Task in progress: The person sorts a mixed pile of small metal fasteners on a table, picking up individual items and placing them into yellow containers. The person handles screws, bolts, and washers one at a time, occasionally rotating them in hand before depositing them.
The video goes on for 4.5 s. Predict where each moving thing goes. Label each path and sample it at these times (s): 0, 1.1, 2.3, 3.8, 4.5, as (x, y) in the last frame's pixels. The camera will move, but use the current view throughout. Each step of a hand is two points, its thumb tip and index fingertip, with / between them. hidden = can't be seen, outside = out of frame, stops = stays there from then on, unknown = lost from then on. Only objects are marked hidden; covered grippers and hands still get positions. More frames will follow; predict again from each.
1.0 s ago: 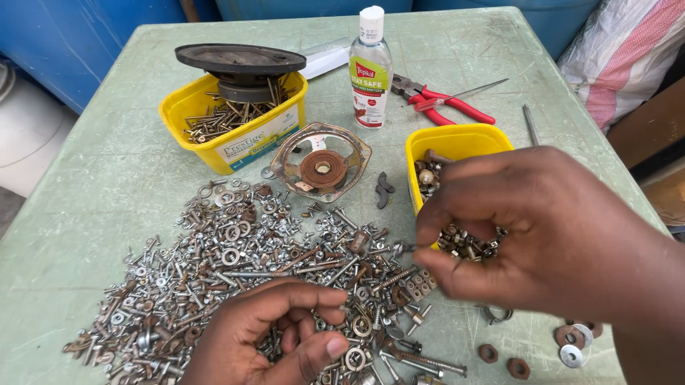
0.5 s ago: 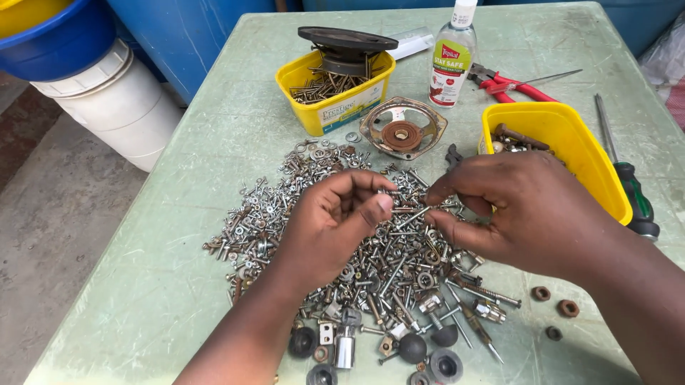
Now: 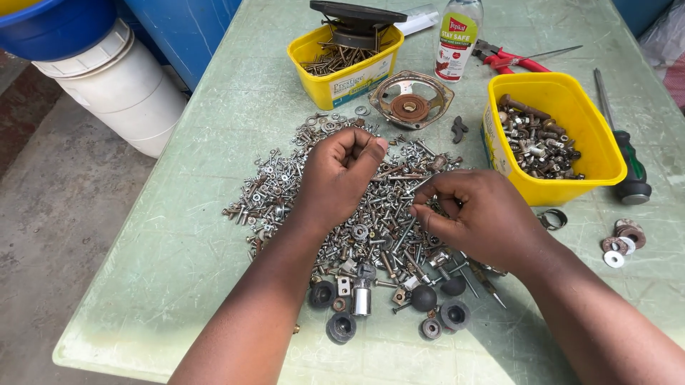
small steel bolt: (414, 209) (446, 178) (420, 198) (417, 211) hidden
small metal nut: (379, 139) (360, 131) (271, 123) (330, 171) (329, 173)
left hand: (384, 142)/(377, 161) (362, 137)/(365, 127) (268, 123)/(278, 113) (327, 175)/(337, 162) (327, 179)/(332, 170)
right hand: (415, 213)/(418, 208) (448, 183)/(439, 174) (423, 204)/(423, 205) (422, 217)/(417, 205) (474, 228)/(473, 197)

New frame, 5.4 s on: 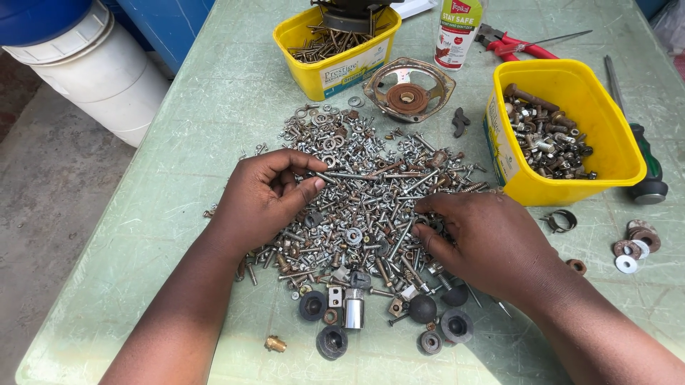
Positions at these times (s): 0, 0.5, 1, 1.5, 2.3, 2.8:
small metal nut: (322, 175) (318, 167) (316, 163) (304, 152) (310, 158) (311, 160)
left hand: (321, 184)/(325, 170) (315, 174)/(318, 165) (312, 168)/(316, 161) (300, 158)/(306, 148) (306, 164)/(311, 157) (307, 166)/(312, 158)

